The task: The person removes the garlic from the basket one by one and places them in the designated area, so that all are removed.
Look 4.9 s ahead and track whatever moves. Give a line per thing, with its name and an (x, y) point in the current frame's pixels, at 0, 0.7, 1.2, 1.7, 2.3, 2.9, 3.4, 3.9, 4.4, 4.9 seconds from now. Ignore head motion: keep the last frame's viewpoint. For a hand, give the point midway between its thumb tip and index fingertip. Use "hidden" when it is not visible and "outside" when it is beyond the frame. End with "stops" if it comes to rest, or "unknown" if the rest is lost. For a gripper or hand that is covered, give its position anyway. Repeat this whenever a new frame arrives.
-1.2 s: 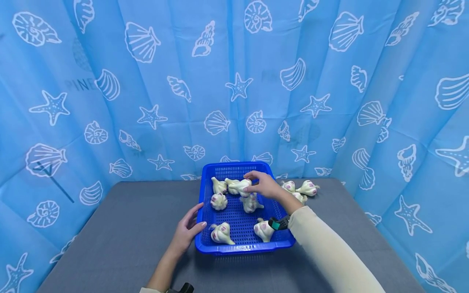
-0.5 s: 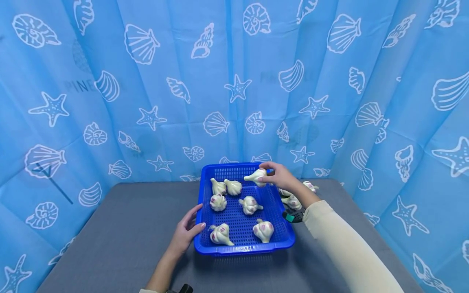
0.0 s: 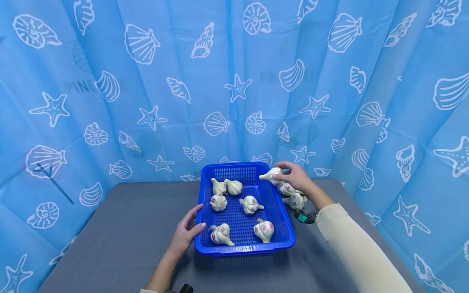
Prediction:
white garlic bulb with purple streaks: (275, 175) (296, 178) (308, 187) (316, 195) (318, 202) stops
right hand: (278, 171) (300, 174) (312, 181) (320, 190) (322, 197) (323, 196) (322, 187) (309, 173) (291, 165) (279, 163)

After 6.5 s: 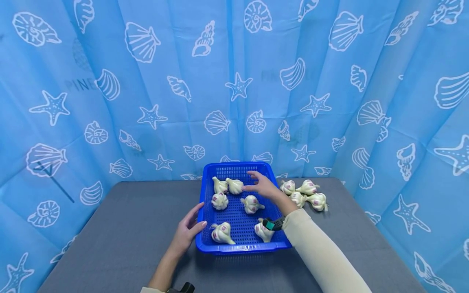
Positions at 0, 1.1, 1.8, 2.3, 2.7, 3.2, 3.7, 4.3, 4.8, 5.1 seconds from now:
white garlic bulb with purple streaks: (251, 204) (250, 204) (249, 202) (250, 197) (254, 192) (267, 184) (287, 183) (302, 187) (314, 185) (319, 185)
right hand: (250, 181) (251, 204) (250, 203) (249, 197) (252, 190) (267, 182) (287, 180) (304, 185) (317, 183) (323, 182)

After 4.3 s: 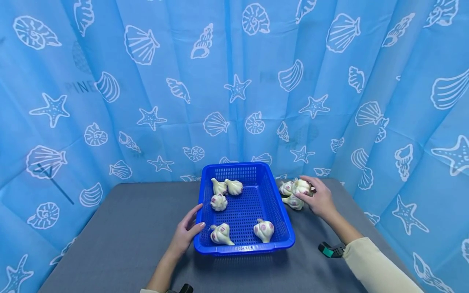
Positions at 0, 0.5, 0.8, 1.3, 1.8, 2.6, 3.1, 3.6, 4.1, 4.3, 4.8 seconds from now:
white garlic bulb with purple streaks: (301, 188) (313, 186) (318, 185) (327, 186) (329, 189) (324, 188) stops
right hand: (303, 185) (316, 183) (322, 183) (332, 183) (334, 186) (332, 187) (333, 187) (337, 180) (323, 168) (315, 162) (291, 157)

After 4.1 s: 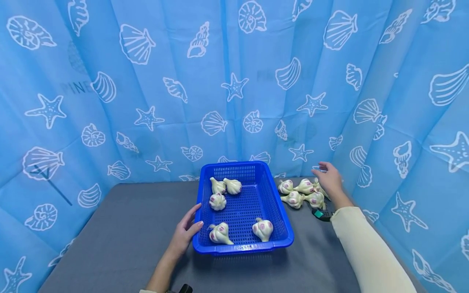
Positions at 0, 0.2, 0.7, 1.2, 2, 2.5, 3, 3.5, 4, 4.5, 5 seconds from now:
white garlic bulb with purple streaks: (233, 186) (233, 186) (233, 186) (233, 186) (233, 186) (233, 186) (233, 187) (236, 189) (238, 192) (240, 194) (243, 193)
right hand: (321, 166) (314, 161) (289, 155) (267, 158) (245, 171) (237, 178) (235, 183) (236, 189) (241, 191) stops

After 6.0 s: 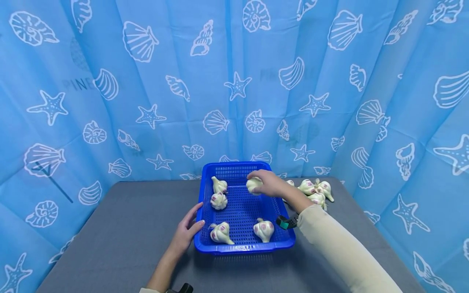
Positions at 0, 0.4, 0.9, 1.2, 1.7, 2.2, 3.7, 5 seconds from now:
white garlic bulb with purple streaks: (254, 186) (266, 184) (285, 183) (296, 182) (316, 182) (332, 188) (337, 202) (335, 201)
right hand: (254, 185) (265, 182) (285, 180) (299, 180) (319, 179) (335, 185) (342, 202) (333, 182)

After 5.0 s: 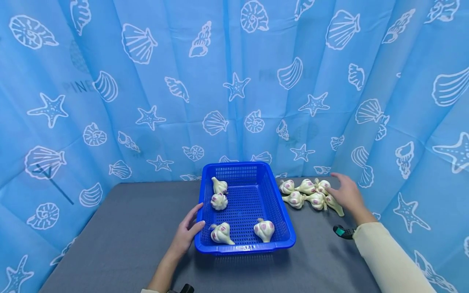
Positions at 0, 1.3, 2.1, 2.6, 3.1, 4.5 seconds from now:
right hand: (333, 182) (283, 161) (252, 166) (237, 178) (227, 186) (224, 205)

